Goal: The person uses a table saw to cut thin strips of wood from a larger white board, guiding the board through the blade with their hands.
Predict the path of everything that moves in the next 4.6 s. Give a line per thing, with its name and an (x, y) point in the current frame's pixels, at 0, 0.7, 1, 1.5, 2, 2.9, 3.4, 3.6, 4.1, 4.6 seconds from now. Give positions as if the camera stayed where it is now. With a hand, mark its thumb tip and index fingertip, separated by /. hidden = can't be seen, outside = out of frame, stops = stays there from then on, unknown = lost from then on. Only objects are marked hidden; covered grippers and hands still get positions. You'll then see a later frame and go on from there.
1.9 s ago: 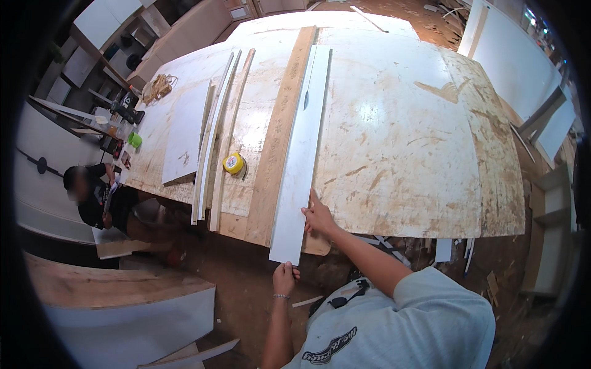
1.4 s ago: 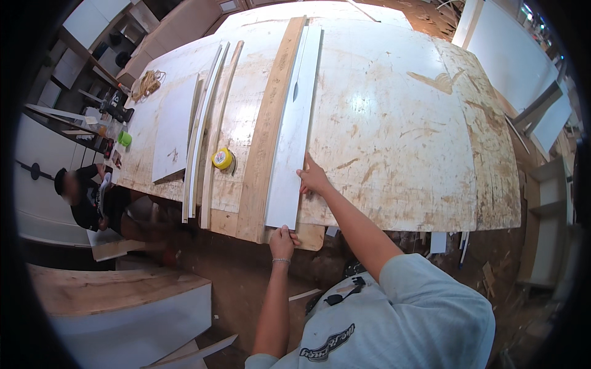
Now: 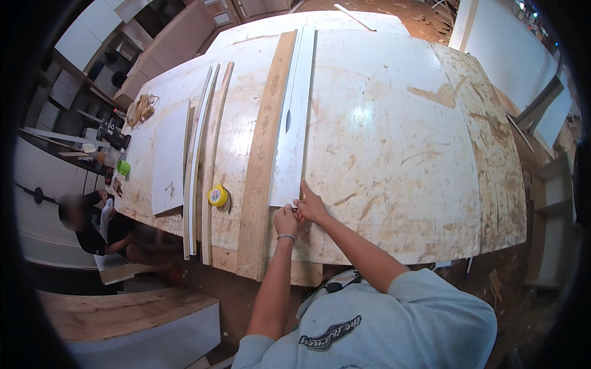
white laminated board: (295, 115) (300, 108) (297, 110) (307, 97) (303, 84) (305, 81) (307, 82) (307, 83) (311, 76) (337, 65)
left hand: (289, 203)/(296, 213) (294, 187)/(300, 196) (292, 196)/(295, 206) (214, 78)/(219, 85) (298, 73)/(297, 77) unknown
right hand: (297, 201)/(306, 178) (303, 189)/(306, 177) (302, 194)/(304, 189) (307, 173)/(310, 169) (306, 163)/(311, 157) (309, 144)/(313, 138) (308, 141)/(311, 136) (308, 141)/(312, 135) (315, 135)/(319, 129) (348, 117)/(359, 107)

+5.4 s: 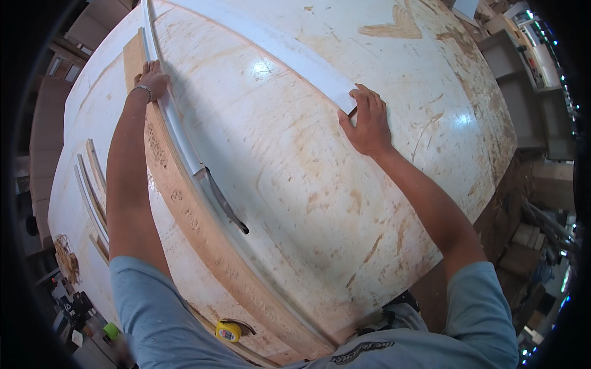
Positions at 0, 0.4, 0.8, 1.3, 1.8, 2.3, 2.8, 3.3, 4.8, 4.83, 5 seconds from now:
white laminated board: (268, 35) (268, 38) (260, 37) (268, 45) (243, 24) (345, 110) (398, 272) (391, 308) (350, 336) (347, 333) (333, 324)
thin white wood strip: (159, 78) (161, 76) (160, 79) (79, 124) (109, 264) (148, 302) (183, 316) stops
left hand: (165, 79)/(157, 62) (177, 102)/(161, 71) (176, 104)/(172, 87) (83, 136)/(78, 131) (173, 342)/(161, 342) (228, 357)/(218, 356) (407, 327)/(400, 327) outside/(376, 365) outside outside outside
right hand: (343, 113)/(353, 92) (343, 111)/(353, 90) (342, 111)/(352, 90) (343, 107)/(353, 87) (340, 100)/(354, 84) (408, 239)/(406, 212) (405, 326)/(379, 314) (408, 234)/(396, 220) (349, 310)/(347, 290) (345, 311)/(343, 291) (329, 305)/(323, 286)

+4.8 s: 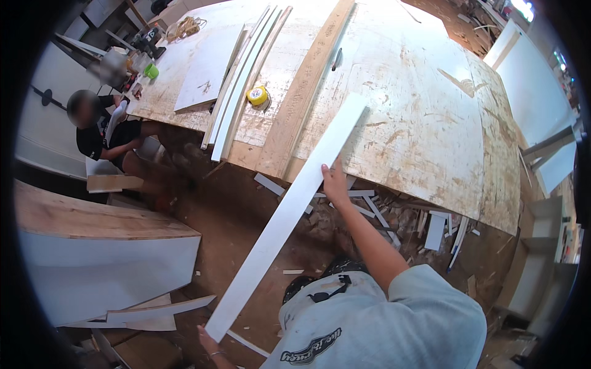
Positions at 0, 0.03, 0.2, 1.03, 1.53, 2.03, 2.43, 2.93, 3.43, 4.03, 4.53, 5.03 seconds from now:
white laminated board: (288, 212) (289, 209) (288, 195) (300, 168) (300, 166) (297, 175) (304, 161) (310, 138) (312, 131) (320, 117) (327, 100) (323, 91)
left hand: (197, 321)/(205, 319) (201, 321)/(209, 319) (220, 319)/(227, 319) (241, 307)/(241, 308) (245, 297)/(246, 298) (250, 291)/(246, 290) (252, 281)/(251, 286) (261, 252)/(262, 256) (264, 238)/(270, 238) (272, 226)/(280, 225) (282, 192)/(289, 193) (288, 182)/(294, 189)
right hand: (326, 162)/(340, 149) (323, 161)/(337, 148) (316, 155)/(327, 140) (322, 134)/(330, 124) (328, 120)/(335, 110) (306, 167)/(320, 151) (309, 170)/(319, 157) (319, 135)/(328, 124) (318, 130)/(329, 123) (305, 178)/(319, 160) (317, 143)/(328, 127) (317, 125)/(326, 114)

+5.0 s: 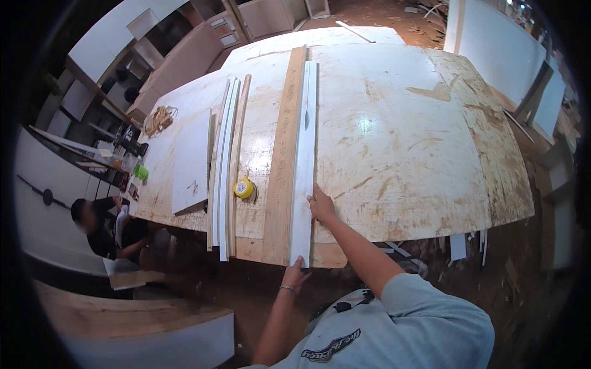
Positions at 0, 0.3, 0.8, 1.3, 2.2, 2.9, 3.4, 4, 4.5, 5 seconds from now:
white laminated board: (305, 161) (308, 160) (309, 153) (309, 137) (313, 126) (314, 120) (317, 109) (315, 101) (313, 99) (315, 94)
left hand: (298, 258)/(306, 262) (301, 262)/(307, 270) (300, 260)/(310, 266) (304, 231)/(314, 238) (310, 200)/(315, 208) (302, 194)/(307, 199) (304, 177)/(310, 182) (305, 162)/(309, 167) (262, 146)/(265, 153) (309, 85)/(309, 88)
right hand: (309, 198)/(314, 183) (312, 196)/(317, 181) (309, 249)/(317, 227) (311, 215)/(317, 198) (316, 200)/(319, 191) (317, 197)/(317, 194) (319, 181)/(318, 177) (319, 166)/(319, 162) (317, 165)/(319, 162) (320, 161)/(325, 161)

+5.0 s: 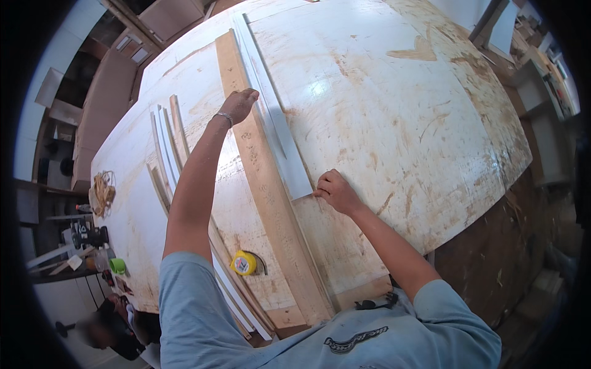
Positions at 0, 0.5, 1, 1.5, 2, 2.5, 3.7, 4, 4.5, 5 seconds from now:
white laminated board: (271, 103) (272, 98) (270, 93) (267, 89) (271, 78) (275, 79) (333, 64) (330, 61) (322, 60) (330, 55)
thin white wood strip: hidden hidden hidden (253, 98) (252, 97) (254, 100) (248, 69) (247, 66) (184, 84) (163, 177)
left hand: (256, 92)/(256, 93) (271, 90)/(258, 91) (266, 84)/(252, 81) (268, 84)/(253, 80) (260, 89)/(250, 81) (265, 97)/(252, 80) (261, 88)/(253, 69) (259, 90)/(257, 81) (182, 101)/(171, 92) (194, 265)/(172, 256)
right hand: (315, 194)/(321, 191) (309, 178)/(316, 174) (304, 167)/(311, 164) (301, 161)/(308, 158) (309, 139)/(315, 138) (290, 112)/(304, 98) (387, 130)/(391, 110) (386, 129)/(389, 111) (380, 124)/(386, 110) (380, 125)/(390, 117)

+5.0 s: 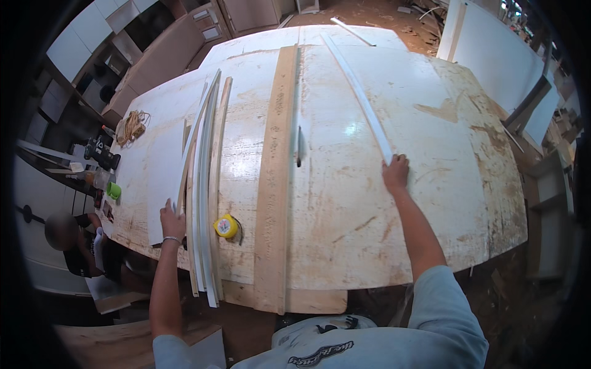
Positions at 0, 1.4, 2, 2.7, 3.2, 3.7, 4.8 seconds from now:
white laminated board: (360, 92) (289, 297) (288, 274) (287, 256) (289, 244) (291, 222) (290, 217)
thin white wood strip: (191, 138) (190, 167) stops
left hand: (182, 216)/(168, 199) outside/(281, 368) (296, 361)/(276, 353) (295, 345)/(275, 336) (296, 338)/(277, 328) (298, 312)/(267, 308) (299, 318)/(286, 320)
right hand: (383, 163)/(394, 159) (293, 290)/(298, 267) (291, 269)/(296, 249) (288, 238)/(295, 221) (292, 275)/(297, 258) (291, 244)/(296, 226) (288, 267)/(297, 247)

